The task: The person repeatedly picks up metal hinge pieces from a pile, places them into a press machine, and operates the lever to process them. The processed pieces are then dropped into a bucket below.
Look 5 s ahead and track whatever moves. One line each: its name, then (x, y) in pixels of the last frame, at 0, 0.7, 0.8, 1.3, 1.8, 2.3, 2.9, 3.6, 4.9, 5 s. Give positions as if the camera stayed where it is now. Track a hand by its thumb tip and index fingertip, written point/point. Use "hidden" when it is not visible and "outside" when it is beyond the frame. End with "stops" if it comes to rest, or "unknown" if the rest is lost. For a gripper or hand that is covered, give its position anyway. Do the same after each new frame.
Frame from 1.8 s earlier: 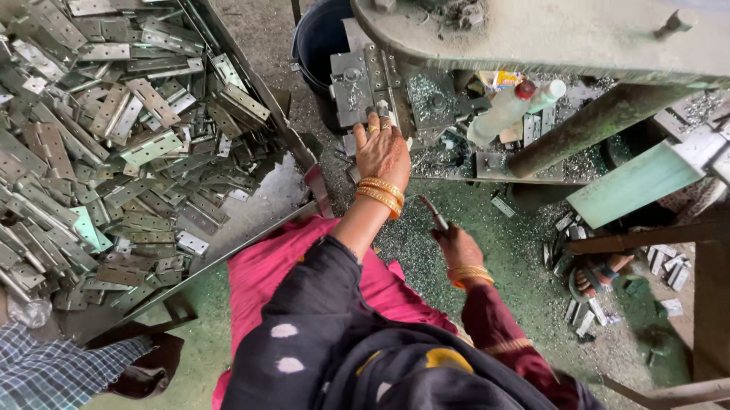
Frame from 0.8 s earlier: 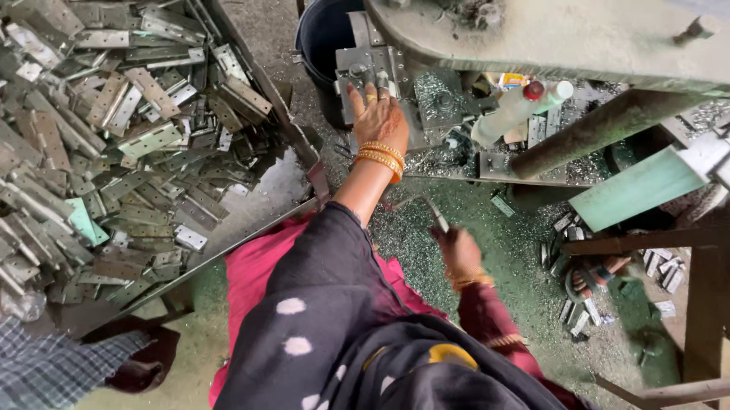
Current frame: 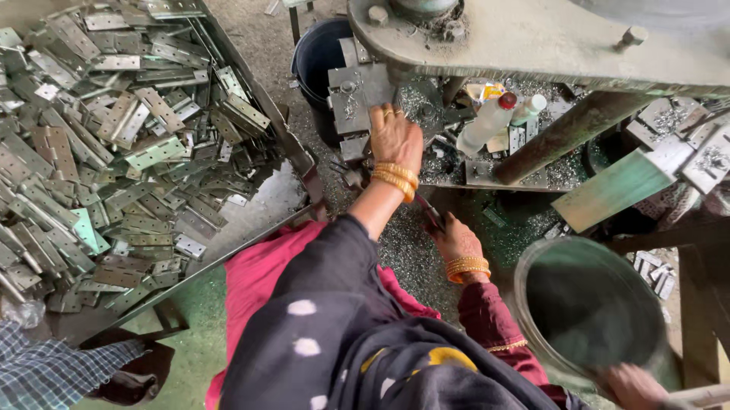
bent metal press lever: (424, 205) (420, 218) (420, 219) (421, 219) (424, 209) (424, 211) (436, 214) (424, 214) (429, 216) (430, 218)
steel hinge: (396, 112) (382, 125) (380, 125) (377, 114) (371, 94) (383, 90) stops
steel hinge: (201, 218) (201, 218) (201, 218) (201, 218) (201, 218) (201, 218) (223, 221) (269, 158) (394, 120) (392, 124)
left hand: (403, 130)/(399, 122) (402, 149)/(384, 142) (398, 152)/(385, 141) (389, 141)/(383, 141) (384, 138)/(381, 131) (345, 159)/(335, 143) (225, 231)/(215, 228) (262, 190)/(254, 172) (417, 149)/(397, 137) (414, 149)/(392, 133)
right hand: (428, 227)/(443, 222) (421, 238)/(428, 235) (422, 244)/(428, 239) (428, 245)/(438, 242) (432, 244)/(446, 243) (436, 245)/(451, 241) (439, 244)/(452, 240) (435, 247)/(447, 245) (437, 244)/(448, 241) (441, 246)/(453, 243)

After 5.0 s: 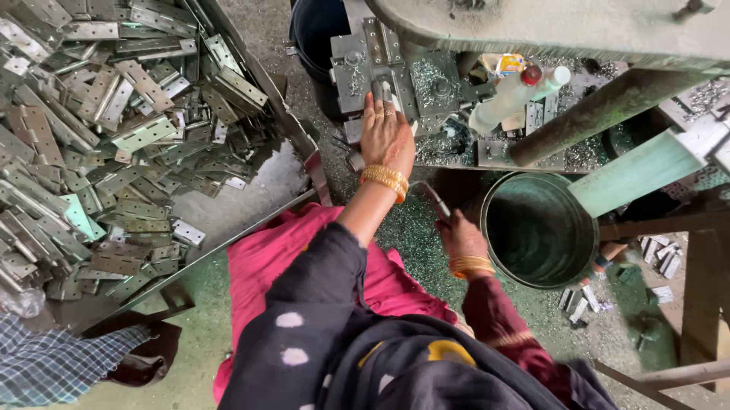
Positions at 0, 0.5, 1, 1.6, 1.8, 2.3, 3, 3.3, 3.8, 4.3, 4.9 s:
steel hinge: (389, 90) (386, 70) (380, 58) (410, 139) (407, 78) (389, 99) (391, 94) (387, 94) (385, 78) (373, 56) (388, 58)
left hand: (413, 118)/(390, 100) (394, 96)/(383, 81) (392, 96)/(382, 83) (411, 137)/(410, 125) (419, 100)/(415, 95) (402, 121)/(392, 109) (405, 125)/(391, 102) (401, 111)/(385, 93) (395, 110)/(387, 102) (389, 99)/(383, 93) (303, 185)/(295, 172)
right hand: (440, 221)/(453, 217) (445, 221)/(457, 215) (442, 222)/(453, 220) (434, 216)/(456, 206) (437, 216)/(457, 204) (442, 209)/(461, 204) (431, 218)/(442, 216) (451, 213)/(463, 205) (444, 225)/(455, 222) (444, 229)/(454, 224) (444, 224)/(461, 213)

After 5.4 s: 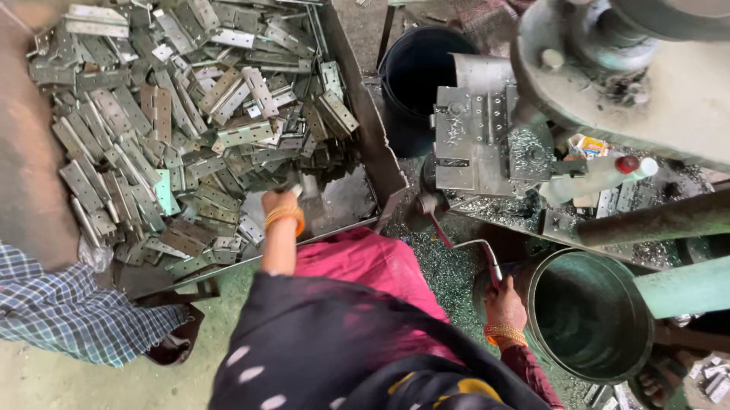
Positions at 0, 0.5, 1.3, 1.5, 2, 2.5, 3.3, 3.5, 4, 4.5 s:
bent metal press lever: (486, 246) (478, 246) (483, 241) (478, 247) (472, 248) (476, 253) (475, 259) (484, 247) (498, 249) (497, 243)
steel hinge: hidden (306, 220) (480, 162) (478, 148) (476, 145) (475, 140) (474, 124) (480, 126) (495, 151) (486, 161)
left hand: (299, 184)/(292, 183) (286, 224)/(282, 216) (477, 192)/(467, 186) (482, 181)/(472, 179) (478, 181)/(467, 176) (475, 169)/(468, 159) (477, 153)/(472, 138) (481, 162)/(470, 145) (496, 176)/(490, 169) (481, 188)/(473, 177)
right hand: (488, 285)/(501, 281) (485, 286)/(497, 282) (499, 280)/(508, 275) (478, 279)/(493, 276) (474, 272)/(490, 264) (476, 279)/(492, 275) (490, 283)/(478, 282) (495, 295)/(514, 280) (504, 284)/(520, 273) (510, 278)/(519, 270)

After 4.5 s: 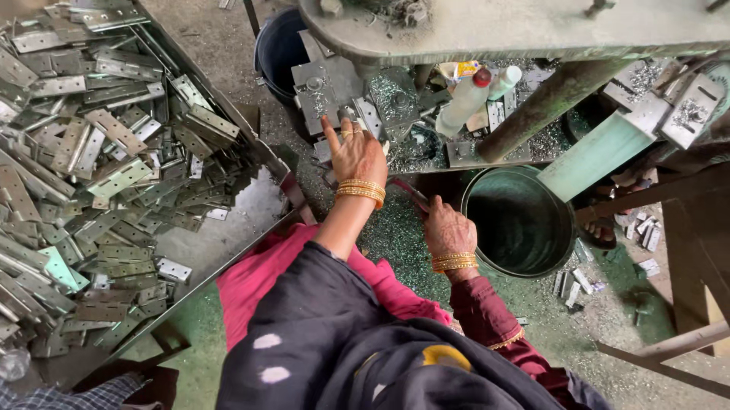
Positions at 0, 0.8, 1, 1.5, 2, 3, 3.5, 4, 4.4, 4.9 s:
bent metal press lever: (408, 190) (407, 206) (411, 203) (407, 195) (405, 201) (412, 197) (413, 193) (414, 208) (412, 211) (415, 203)
steel hinge: (364, 118) (346, 106) (344, 104) (332, 83) stops
steel hinge: (211, 128) (211, 128) (211, 128) (211, 128) (211, 128) (232, 199) (362, 120) (361, 117) (358, 114) (354, 87)
left hand: (370, 145)/(363, 138) (371, 131)/(359, 121) (362, 127)/(352, 121) (358, 126)/(349, 118) (285, 163)/(270, 143) (242, 210)/(242, 202) (394, 147)/(378, 129) (381, 138)/(364, 124) (378, 134)/(367, 123) (369, 128)/(360, 119)
right hand: (431, 217)/(436, 207) (419, 233)/(433, 220) (434, 239)/(445, 225) (432, 236)/(441, 227) (428, 243)/(438, 235) (440, 234)/(446, 224) (439, 222)/(441, 211) (427, 236)/(434, 224) (431, 238)/(439, 224) (433, 239)/(441, 225)

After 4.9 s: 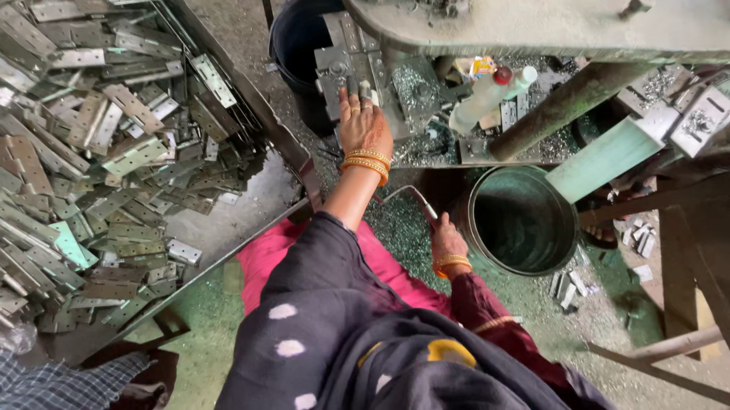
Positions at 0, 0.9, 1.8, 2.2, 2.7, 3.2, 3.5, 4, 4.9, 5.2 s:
steel hinge: (368, 77) (362, 77) (398, 126) (387, 133) (380, 117) (374, 101) (375, 99) (367, 96) (348, 94) (372, 85)
left hand: (381, 120)/(370, 110) (375, 109)/(364, 94) (410, 144)/(409, 135) (406, 152)/(389, 140) (393, 142)/(383, 138) (389, 129)/(374, 119) (385, 123)/(374, 114) (375, 128)/(368, 132) (351, 120)/(343, 99) (191, 174)/(179, 161)
right hand: (437, 234)/(445, 220) (436, 230)/(446, 216) (454, 218)/(456, 212) (455, 216)/(457, 213) (451, 225)/(455, 218) (444, 229)/(452, 219) (436, 234)/(444, 224) (439, 235)/(447, 226) stops

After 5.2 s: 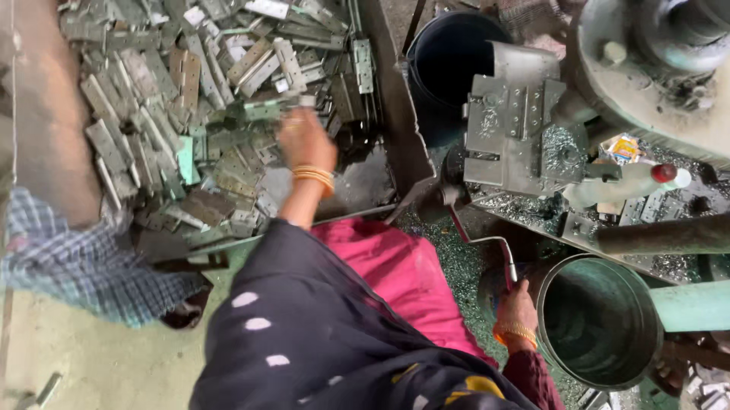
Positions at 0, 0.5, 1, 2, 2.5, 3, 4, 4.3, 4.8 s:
bent metal press lever: (503, 243) (504, 250) (509, 248) (568, 232) (546, 212) (510, 231) (494, 243) (507, 232) (519, 237)
steel hinge: hidden hidden (326, 206) (490, 273) (518, 150) (517, 142) (516, 112) (515, 102) (521, 152)
left hand: (310, 128)/(305, 111) (276, 130)/(273, 125) (309, 199)/(313, 195) (477, 267)/(479, 253) (510, 169)/(515, 135) (516, 175)/(505, 164) (513, 149)/(504, 134) (513, 146)/(507, 129) (510, 189)/(502, 162)
right hand: (501, 284)/(521, 277) (507, 292)/(526, 281) (514, 289)/(526, 285) (498, 289)/(491, 264) (562, 235)/(574, 229) (526, 278)/(533, 270) (502, 279)/(516, 271) (512, 282)/(524, 281) (533, 288)/(550, 277)

